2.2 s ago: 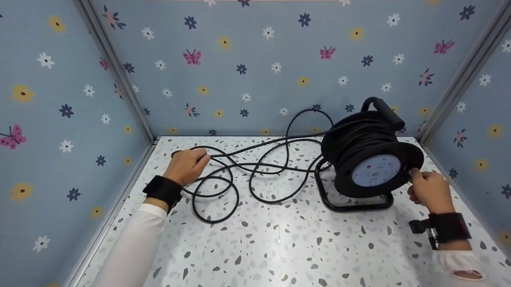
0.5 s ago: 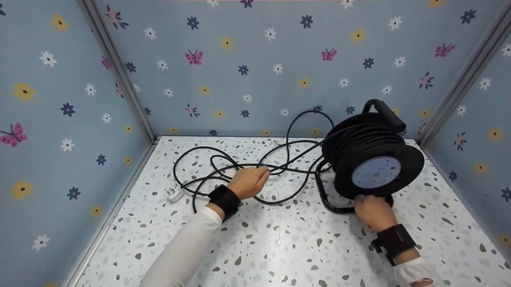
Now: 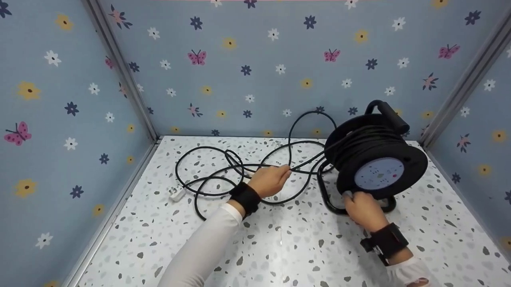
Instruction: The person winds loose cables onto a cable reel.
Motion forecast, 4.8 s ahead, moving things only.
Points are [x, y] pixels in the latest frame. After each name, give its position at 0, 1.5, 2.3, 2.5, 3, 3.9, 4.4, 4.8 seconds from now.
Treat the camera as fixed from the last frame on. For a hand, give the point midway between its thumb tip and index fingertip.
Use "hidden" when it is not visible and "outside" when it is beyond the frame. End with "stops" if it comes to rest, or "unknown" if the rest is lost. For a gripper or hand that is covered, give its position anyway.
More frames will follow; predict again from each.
left hand: [281, 172] [257, 142] [212, 117] [203, 123] [197, 126] [219, 140] [236, 150] [249, 153]
right hand: [340, 196] [339, 175] [340, 176] [340, 175] [352, 167] [388, 153] [404, 156] [410, 162]

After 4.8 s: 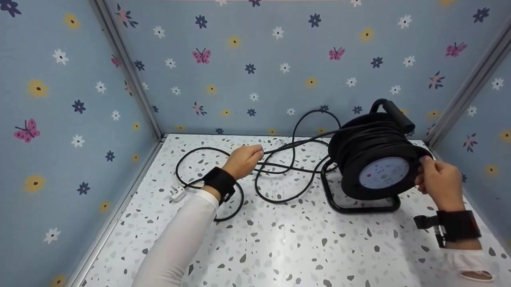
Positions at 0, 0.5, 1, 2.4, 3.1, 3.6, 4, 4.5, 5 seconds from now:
left hand: [253, 152] [265, 157] [287, 160] [338, 156] [266, 208] [242, 160] [211, 153] [190, 148] [192, 155]
right hand: [416, 161] [416, 168] [408, 184] [371, 200] [364, 200] [363, 200] [364, 200] [361, 200] [354, 199]

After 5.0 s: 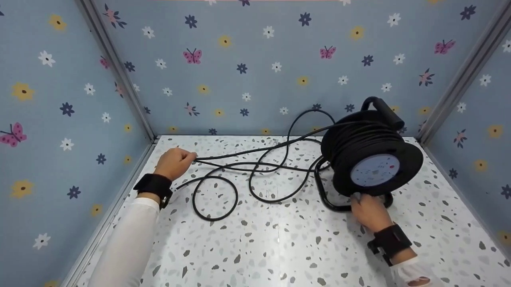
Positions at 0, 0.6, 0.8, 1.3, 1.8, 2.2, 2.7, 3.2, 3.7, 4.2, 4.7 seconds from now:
left hand: [184, 157] [207, 164] [214, 164] [231, 160] [248, 159] [262, 160] [280, 161] [292, 158] [309, 156] [285, 187] [234, 174]
right hand: [347, 197] [331, 188] [331, 189] [335, 174] [352, 160] [368, 152] [388, 148] [400, 152] [406, 158] [406, 162] [404, 172]

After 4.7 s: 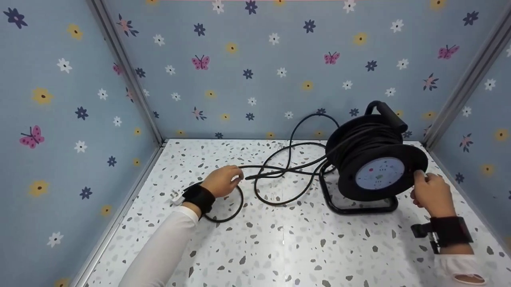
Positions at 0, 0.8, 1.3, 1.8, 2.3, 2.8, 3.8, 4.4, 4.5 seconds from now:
left hand: [240, 176] [221, 140] [207, 144] [219, 145] [233, 159] [249, 162] [272, 170] [291, 171] [295, 171]
right hand: [409, 175] [407, 178] [404, 182] [400, 186] [392, 191] [378, 200] [347, 202] [337, 188] [337, 185]

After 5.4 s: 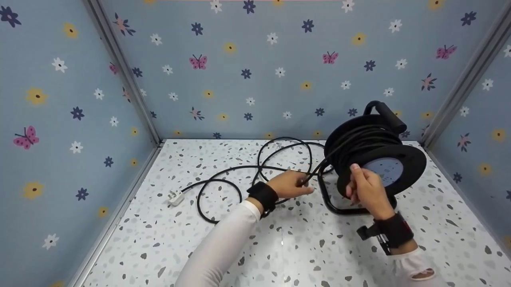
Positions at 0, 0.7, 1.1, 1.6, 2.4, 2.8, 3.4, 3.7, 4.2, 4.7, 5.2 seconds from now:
left hand: [303, 185] [241, 160] [229, 147] [218, 185] [180, 143] [187, 154] [210, 158] [220, 163] [239, 166] [254, 167] [274, 167]
right hand: [346, 170] [346, 171] [346, 171] [346, 171] [348, 169] [360, 162] [387, 155] [396, 154] [409, 160] [410, 170] [402, 183]

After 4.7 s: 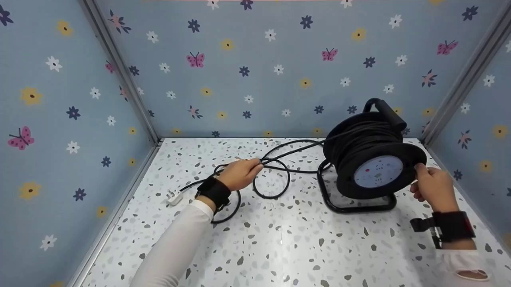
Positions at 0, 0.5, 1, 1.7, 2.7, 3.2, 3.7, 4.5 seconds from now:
left hand: [253, 166] [272, 166] [291, 162] [314, 158] [297, 153] [252, 153] unknown
right hand: [410, 168] [402, 181] [389, 191] [368, 197] [354, 197] stops

